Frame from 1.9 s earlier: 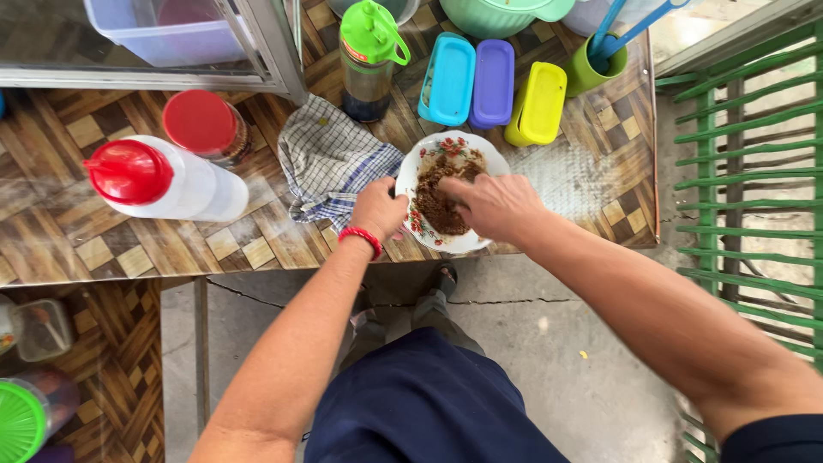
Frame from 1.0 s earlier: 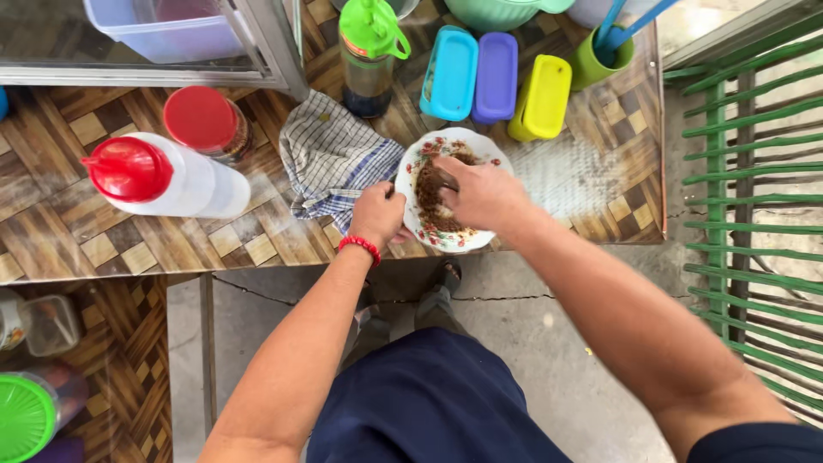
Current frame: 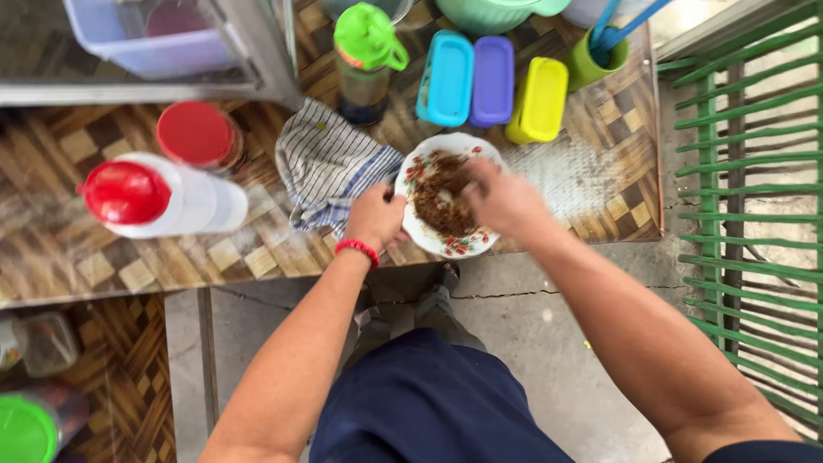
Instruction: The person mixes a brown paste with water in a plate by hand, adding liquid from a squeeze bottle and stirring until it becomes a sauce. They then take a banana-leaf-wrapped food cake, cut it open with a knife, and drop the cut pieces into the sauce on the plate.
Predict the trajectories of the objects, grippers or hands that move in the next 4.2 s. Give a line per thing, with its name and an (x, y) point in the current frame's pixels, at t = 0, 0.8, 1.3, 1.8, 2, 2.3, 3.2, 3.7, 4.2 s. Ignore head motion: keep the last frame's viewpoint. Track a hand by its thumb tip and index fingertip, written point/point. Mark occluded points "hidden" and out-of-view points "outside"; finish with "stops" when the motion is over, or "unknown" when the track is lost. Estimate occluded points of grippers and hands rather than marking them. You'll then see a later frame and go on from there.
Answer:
squeeze bottle with red cap: (166, 197) (166, 197) (166, 197) (166, 197) (166, 197) (166, 197) (182, 220) (322, 267) (324, 245)
small dark stone pestle: (473, 184) (437, 211) (425, 194) (463, 192) (459, 174) (454, 178) (471, 191) (466, 211) (472, 200)
left hand: (400, 199)/(401, 201) (399, 195)/(404, 193) (394, 199)/(403, 200) (400, 197)/(401, 192) (401, 193)/(402, 193) (399, 219)/(399, 217) (242, 227)/(157, 194) (342, 283)/(335, 221) (344, 253)/(353, 209)
right hand: (459, 185)/(459, 158) (437, 229)/(425, 205) (433, 209)/(427, 186) (457, 200)/(453, 171) (455, 187)/(457, 166) (453, 192)/(452, 163) (461, 204)/(457, 172) (471, 224)/(452, 200) (467, 208)/(470, 176)

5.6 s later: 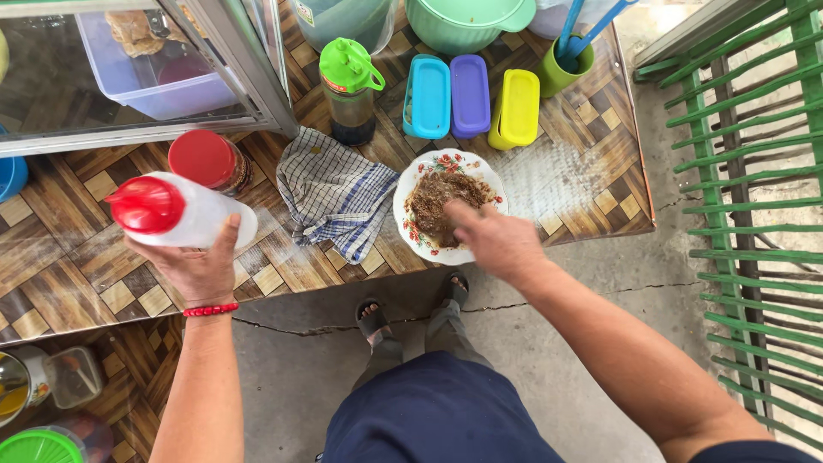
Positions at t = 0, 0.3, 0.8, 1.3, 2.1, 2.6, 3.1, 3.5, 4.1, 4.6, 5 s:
small dark stone pestle: (455, 223) (467, 184) (452, 217) (449, 200) (448, 227) (448, 198) (449, 194) (450, 190) (447, 220) (469, 183) (441, 192)
left hand: (242, 220)/(134, 215) (310, 272)/(280, 260) (406, 186)/(402, 184) (403, 215)/(397, 215) (405, 195)/(407, 197) (407, 221)/(410, 223) (400, 196)/(403, 205) (399, 215)/(404, 221) (400, 206)/(402, 210) (387, 206)/(392, 206) (398, 213)/(398, 225)
right hand: (461, 234)/(454, 208) (464, 186)/(466, 166) (446, 237)/(442, 215) (443, 207)/(441, 182) (462, 249)/(432, 227) (454, 211)/(442, 189) (451, 206)/(453, 187) (444, 206)/(439, 177) (450, 230)/(442, 203) (466, 195)/(462, 168) (446, 206)/(442, 183)

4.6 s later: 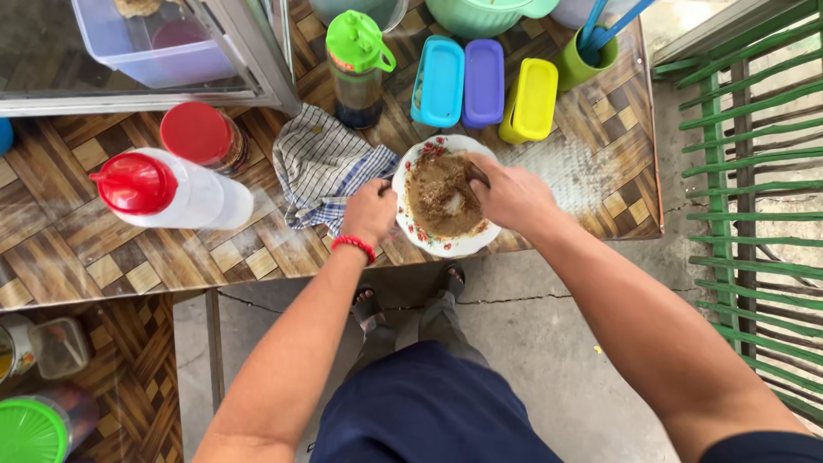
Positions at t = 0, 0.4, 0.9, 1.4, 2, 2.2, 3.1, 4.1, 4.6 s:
small dark stone pestle: (475, 175) (445, 183) (430, 212) (453, 214) (468, 174) (442, 192) (448, 206) (441, 185) (423, 201)
left hand: (389, 193)/(393, 193) (399, 201)/(398, 213) (391, 203)/(398, 205) (399, 198)/(397, 200) (393, 198)/(394, 202) (397, 192)/(395, 194) (399, 184)/(395, 179) (398, 195)/(398, 201) (396, 193)/(397, 194)
right hand: (471, 187)/(469, 159) (450, 197)/(447, 173) (435, 224)/(422, 199) (453, 226)/(440, 199) (457, 189)/(455, 167) (448, 199)/(444, 174) (445, 212)/(443, 202) (445, 200)/(446, 183) (428, 210)/(425, 187)

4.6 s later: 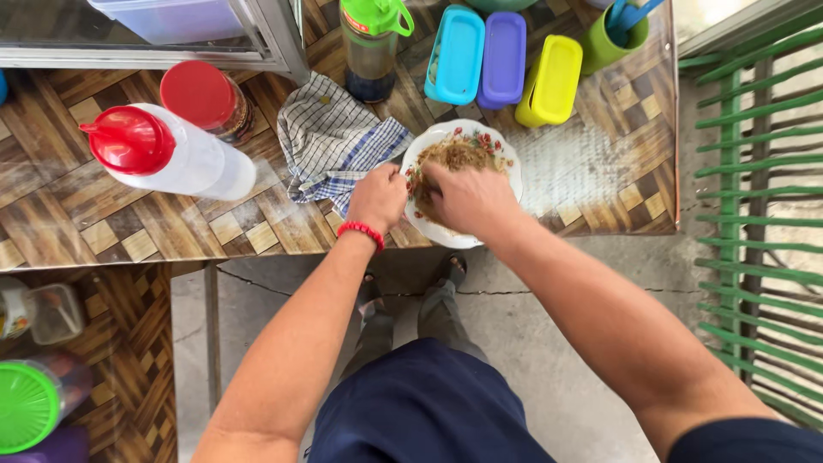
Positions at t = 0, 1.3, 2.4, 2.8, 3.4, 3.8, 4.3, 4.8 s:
small dark stone pestle: (431, 184) (458, 192) (442, 173) (451, 198) (453, 194) (455, 179) (471, 176) (442, 186)
left hand: (403, 174)/(404, 176) (408, 192)/(404, 199) (405, 181)/(402, 190) (406, 197)/(403, 210) (406, 166)/(404, 169) (401, 201)/(401, 206) (395, 210)/(405, 212) (399, 175)/(401, 184)
right hand: (436, 193)/(433, 169) (453, 199)/(442, 170) (454, 185)/(453, 165) (454, 209)/(444, 176) (458, 204)/(453, 177) (454, 194)/(450, 168) (467, 186)/(459, 162) (449, 188)/(447, 170)

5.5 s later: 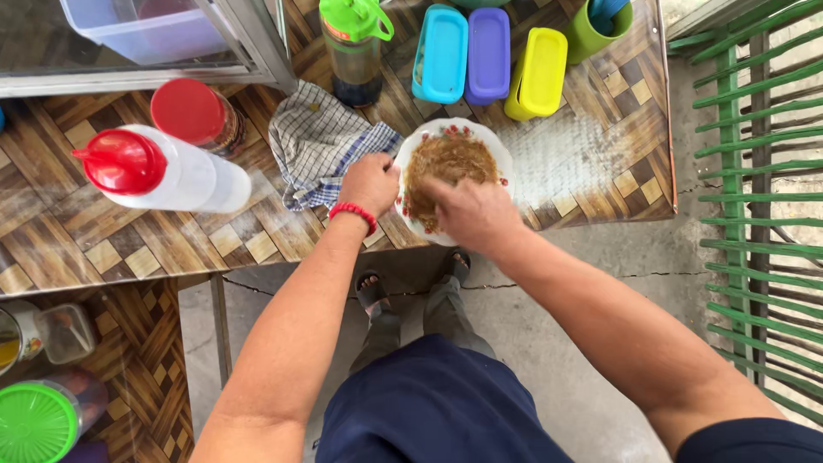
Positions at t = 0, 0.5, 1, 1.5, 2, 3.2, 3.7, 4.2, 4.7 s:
small dark stone pestle: (435, 198) (485, 171) (434, 191) (434, 180) (456, 178) (451, 190) (449, 160) (461, 177) (453, 159)
left hand: (398, 170)/(397, 179) (391, 185)/(394, 178) (396, 185)/(397, 186) (407, 215)/(410, 215) (401, 174)/(401, 182) (400, 193)/(396, 197) (398, 169)/(400, 176) (400, 178)/(401, 184) (397, 177)/(400, 177)
right hand: (445, 204)/(436, 180) (470, 178)/(467, 151) (442, 195)/(433, 169) (445, 191)/(441, 175) (451, 193)/(444, 174) (451, 200)/(444, 177) (451, 166)/(450, 140) (464, 205)/(442, 183) (456, 168)/(458, 149)

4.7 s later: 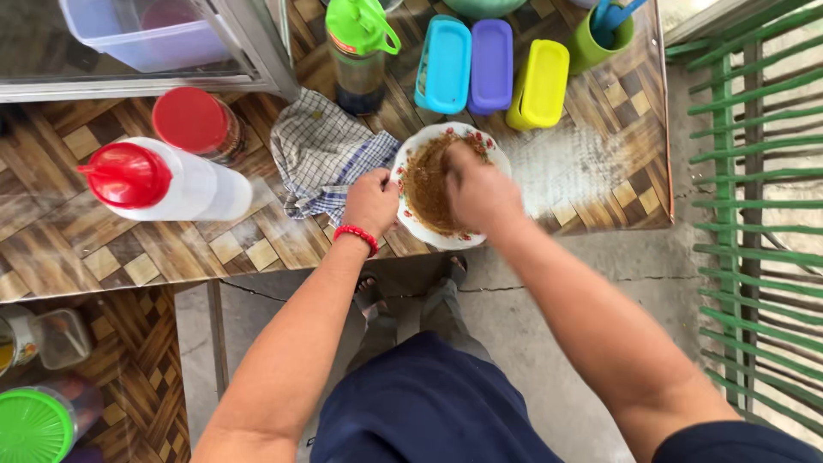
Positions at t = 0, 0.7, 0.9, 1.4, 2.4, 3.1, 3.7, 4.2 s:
squeeze bottle with red cap: (168, 181) (168, 181) (168, 181) (168, 181) (168, 181) (260, 223) (317, 257) (306, 252)
small dark stone pestle: (453, 166) (443, 185) (458, 189) (468, 159) (445, 177) (466, 174) (470, 180) (474, 172)
left hand: (396, 183)/(399, 183) (394, 185)/(402, 179) (399, 200)/(403, 196) (396, 165)/(396, 171) (235, 236)/(137, 243) (300, 242)/(228, 191) (340, 271)/(330, 218) (331, 270)/(321, 219)
right hand: (456, 175)/(458, 156) (453, 200)/(441, 173) (457, 203)/(451, 171) (461, 176)/(463, 147) (447, 189)/(440, 156) (465, 189)/(462, 159) (465, 188)/(470, 158) (468, 180)/(473, 149)

